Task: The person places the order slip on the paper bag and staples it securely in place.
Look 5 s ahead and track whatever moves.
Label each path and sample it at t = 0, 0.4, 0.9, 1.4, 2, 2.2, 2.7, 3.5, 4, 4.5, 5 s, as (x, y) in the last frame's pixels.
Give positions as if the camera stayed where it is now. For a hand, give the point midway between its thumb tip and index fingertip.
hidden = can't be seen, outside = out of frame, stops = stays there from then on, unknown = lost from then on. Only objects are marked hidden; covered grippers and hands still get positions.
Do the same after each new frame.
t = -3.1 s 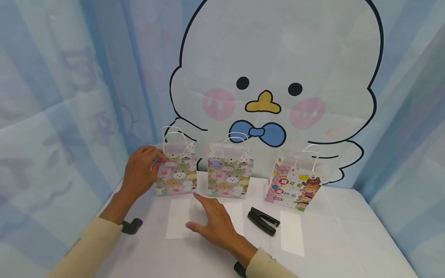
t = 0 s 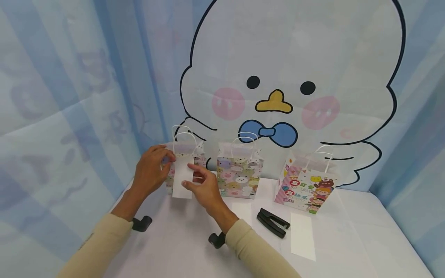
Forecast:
white paper order slip: (184, 176) (181, 176) (182, 174) (185, 168) stops
black stapler: (273, 222) (273, 222) (273, 222) (273, 222) (273, 222) (273, 222) (273, 222) (267, 218) (264, 214) (245, 199) (221, 186)
right hand: (187, 173) (186, 172) (186, 172) (199, 179) (225, 192) (235, 197) (257, 208) (265, 220) (262, 218) (243, 203) (220, 190)

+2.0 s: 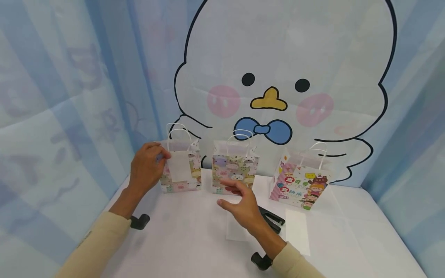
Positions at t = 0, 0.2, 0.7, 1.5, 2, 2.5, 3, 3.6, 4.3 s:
black stapler: (270, 219) (270, 219) (270, 219) (264, 215) (261, 211) (242, 197) (217, 184) (192, 163) (170, 138)
right hand: (221, 190) (231, 195) (253, 205) (261, 217) (258, 215) (239, 201) (216, 188) (192, 168) (170, 144)

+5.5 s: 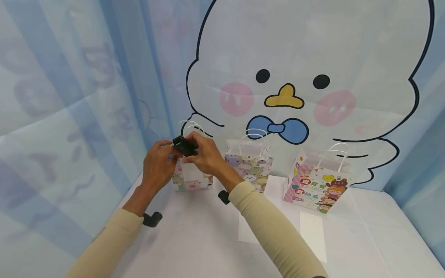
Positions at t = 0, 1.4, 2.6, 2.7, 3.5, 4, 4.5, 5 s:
black stapler: (186, 147) (230, 151) (284, 193) (288, 195) (324, 222) (340, 231) (341, 236) (345, 240)
left hand: (181, 153) (181, 155) (221, 156) (227, 158) (241, 158) stops
right hand: (185, 151) (228, 155) (280, 192) (284, 195) (317, 221) (334, 231) (334, 233) (304, 218)

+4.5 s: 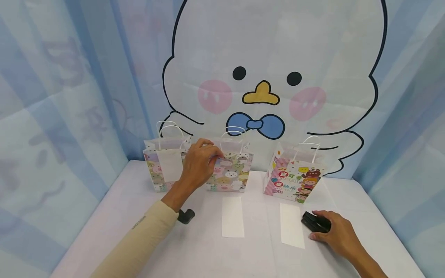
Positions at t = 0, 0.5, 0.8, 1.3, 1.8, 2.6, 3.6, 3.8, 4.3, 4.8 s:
white paper order slip: (232, 216) (232, 216) (232, 216) (232, 216) (232, 217) (234, 216) (231, 176) (229, 174) (227, 175) (227, 168)
right hand: (311, 222) (284, 209) (260, 210) (236, 212) (233, 213) (236, 212) (236, 176) (234, 174) (234, 173) (252, 181)

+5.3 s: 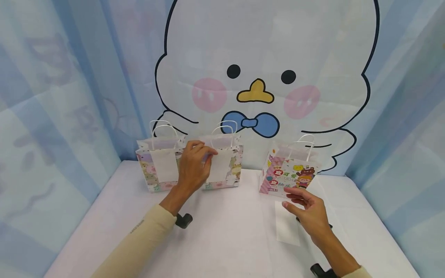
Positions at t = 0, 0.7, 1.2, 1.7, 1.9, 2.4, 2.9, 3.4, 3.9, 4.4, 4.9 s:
black stapler: (314, 224) (314, 224) (314, 224) (314, 224) (314, 224) (314, 224) (314, 222) (306, 213) (275, 187) (241, 160) (227, 147)
right hand: (284, 193) (308, 203) (308, 203) (311, 206) (312, 206) (311, 214) (311, 222) (303, 217) (271, 191) (238, 165) (224, 151)

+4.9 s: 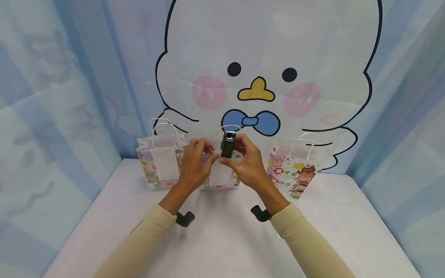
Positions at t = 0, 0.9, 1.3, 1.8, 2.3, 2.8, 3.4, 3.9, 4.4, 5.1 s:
black stapler: (227, 145) (224, 147) (223, 146) (223, 148) (246, 142) (284, 172) (318, 200) (334, 219) (336, 230) (338, 232)
left hand: (217, 153) (217, 152) (217, 152) (217, 153) (216, 150) (214, 150) (254, 157) (281, 159) (290, 159) (290, 158)
right hand: (225, 150) (222, 152) (223, 153) (223, 153) (243, 147) (280, 176) (314, 202) (331, 218) (332, 230) (301, 215)

